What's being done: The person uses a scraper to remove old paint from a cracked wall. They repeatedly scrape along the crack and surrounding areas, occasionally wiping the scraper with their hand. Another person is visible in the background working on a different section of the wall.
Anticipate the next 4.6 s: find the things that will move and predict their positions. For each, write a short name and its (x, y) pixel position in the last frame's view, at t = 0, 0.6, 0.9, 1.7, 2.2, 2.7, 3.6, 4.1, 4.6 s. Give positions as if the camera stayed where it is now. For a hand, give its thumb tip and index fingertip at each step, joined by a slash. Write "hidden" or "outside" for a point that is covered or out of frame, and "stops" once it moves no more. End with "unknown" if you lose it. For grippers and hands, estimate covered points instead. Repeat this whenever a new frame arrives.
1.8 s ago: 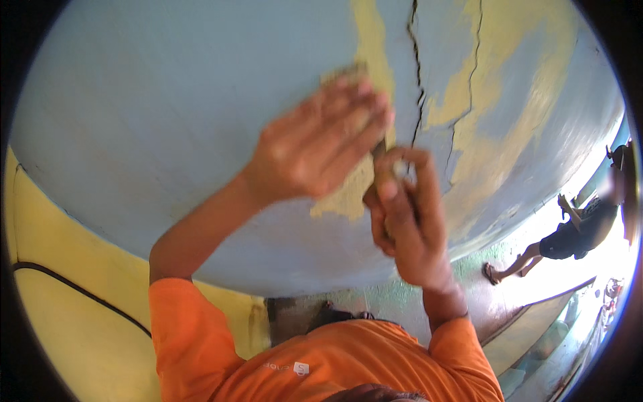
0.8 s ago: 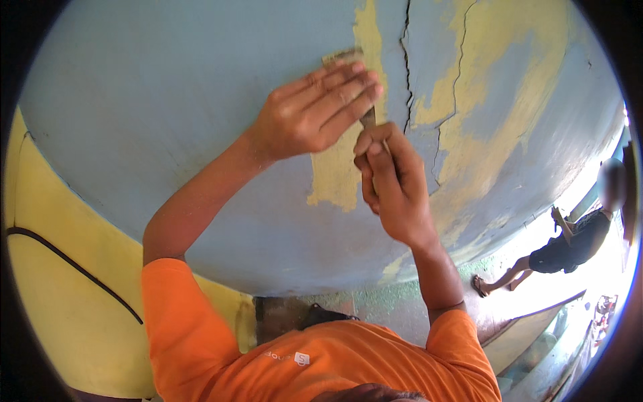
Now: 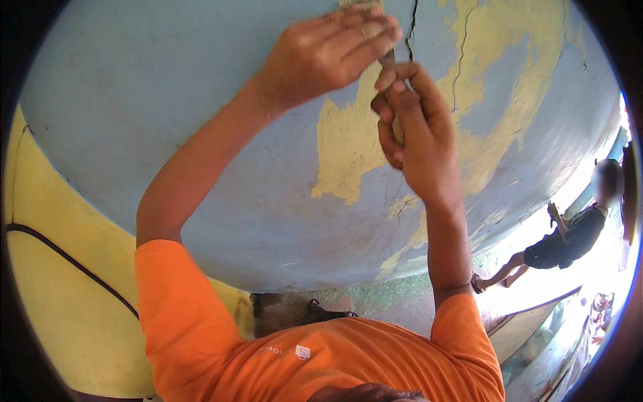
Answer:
metal paint scraper with wooden handle: (387, 60) (396, 43) (386, 55) (397, 28) (385, 72) (398, 28) (407, 278) (399, 240) (394, 272)
left hand: (371, 51)/(393, 41) (376, 41)/(400, 31) (368, 43)/(393, 32) (380, 33)/(410, 19) (371, 39)/(405, 29) (386, 23)/(409, 13) (324, 257)/(332, 245) (301, 229)/(307, 222) (317, 242)/(325, 237)
right hand: (397, 91)/(378, 99) (408, 78)/(385, 86) (396, 78)/(376, 84) (411, 64)/(390, 67) (391, 71)/(372, 74) (409, 59)/(388, 62) (396, 280)/(395, 284) (386, 245)/(399, 240) (383, 279)/(393, 274)

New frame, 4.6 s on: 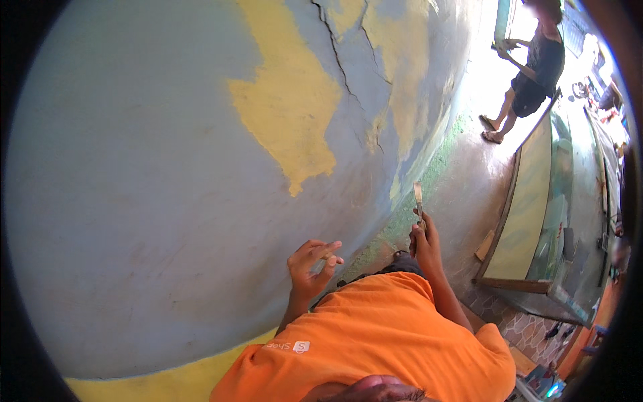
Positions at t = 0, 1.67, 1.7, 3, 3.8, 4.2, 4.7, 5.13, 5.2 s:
metal paint scraper with wooden handle: (419, 210) (353, 139) (353, 139) (320, 146) (320, 130) (306, 85) (319, 134) (317, 86) (318, 82)
left hand: (335, 255)/(338, 243) (275, 283)/(229, 302) (277, 278)/(228, 298) (284, 265)/(228, 297) (288, 265)/(229, 296) (287, 260)/(228, 293) (293, 259)/(232, 290) stops
right hand: (415, 225)/(418, 211) (366, 158)/(350, 133) (365, 159)/(349, 134) (343, 179)/(319, 152) (341, 153)/(311, 117) (331, 137)/(301, 101) (335, 138)/(306, 103) (348, 131)/(319, 92) (350, 130)/(321, 91)

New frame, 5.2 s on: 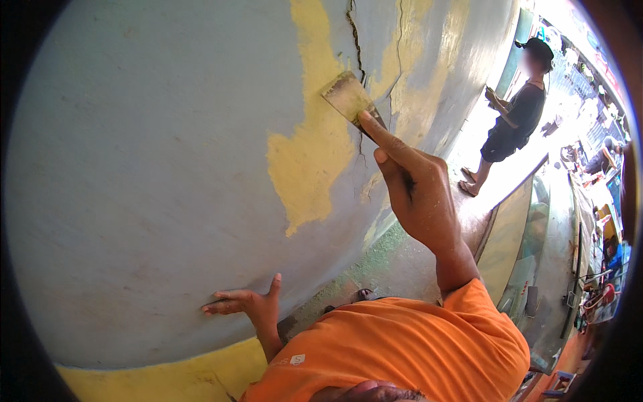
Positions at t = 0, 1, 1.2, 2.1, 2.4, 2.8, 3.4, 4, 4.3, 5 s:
metal paint scraper with wooden handle: (366, 119) (353, 91) (355, 92) (358, 80) (357, 96) (365, 70) (363, 83) (356, 63) (356, 27) (341, 39)
right hand: (381, 167)/(368, 128) (371, 135)/(356, 95) (372, 135)/(358, 95) (369, 137)/(355, 99) (374, 137)/(359, 100) (385, 123)/(366, 87) (387, 126)/(365, 79) (378, 108)/(358, 66) (376, 93)/(358, 49) (364, 69)/(343, 26)

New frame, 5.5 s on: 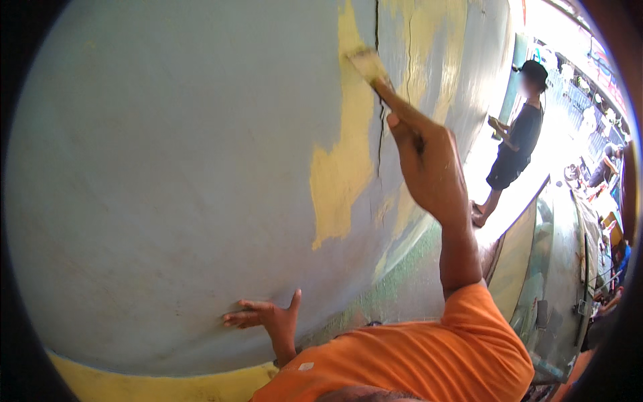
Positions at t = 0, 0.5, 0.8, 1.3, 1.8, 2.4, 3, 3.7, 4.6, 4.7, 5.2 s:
metal paint scraper with wooden handle: (380, 84) (376, 43) (373, 244) (409, 191) (406, 219) (378, 233) (331, 253) (333, 241) (332, 273) (330, 274) (349, 257)
right hand: (390, 92)/(377, 62) (391, 94)/(378, 64) (384, 262)/(376, 246) (417, 214)/(411, 194) (411, 232)/(408, 214) (425, 311)/(420, 308) (341, 271)/(329, 253) (342, 266)/(330, 247) (338, 285)/(330, 269) (339, 289)/(333, 274) (351, 262)/(346, 245)

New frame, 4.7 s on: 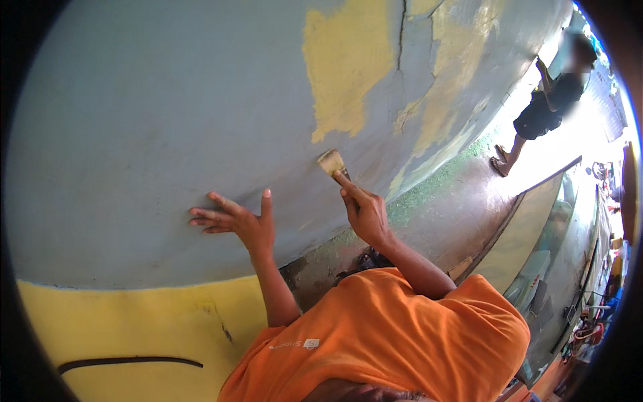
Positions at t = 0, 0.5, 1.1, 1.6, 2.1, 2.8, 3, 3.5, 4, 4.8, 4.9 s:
metal paint scraper with wooden handle: (339, 175) (361, 156) (372, 128) (376, 146) (367, 147) (366, 156) (363, 158) (365, 161) (359, 151) (368, 146) (363, 132)
right hand: (347, 193)/(341, 174) (363, 163)/(360, 141) (372, 155)/(367, 134) (376, 163)/(371, 141) (377, 173)/(369, 149) (375, 177)/(366, 153) (372, 178)/(365, 154) (372, 180)/(366, 158) (370, 173)/(362, 150) (375, 169)/(368, 142) (374, 166)/(367, 139)

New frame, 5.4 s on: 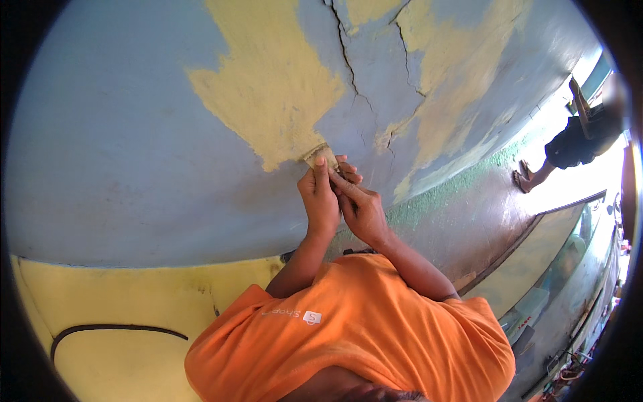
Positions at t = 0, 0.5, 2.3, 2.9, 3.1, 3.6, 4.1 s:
metal paint scraper with wooden handle: (329, 170) (324, 149) (369, 19) (444, 230) (419, 246) (399, 206) (351, 165)
left hand: (314, 148)/(340, 153) (313, 144)/(341, 148) (174, 160)/(150, 140) (178, 160)/(145, 142) (180, 164)/(150, 143) (238, 190)/(200, 177) (250, 192)/(209, 176)
right hand: (338, 190)/(328, 161) (341, 187)/(330, 158) (358, 51)/(356, 16) (435, 244)/(438, 229) (414, 263)/(415, 251) (398, 218)/(399, 201) (354, 181)/(347, 159)

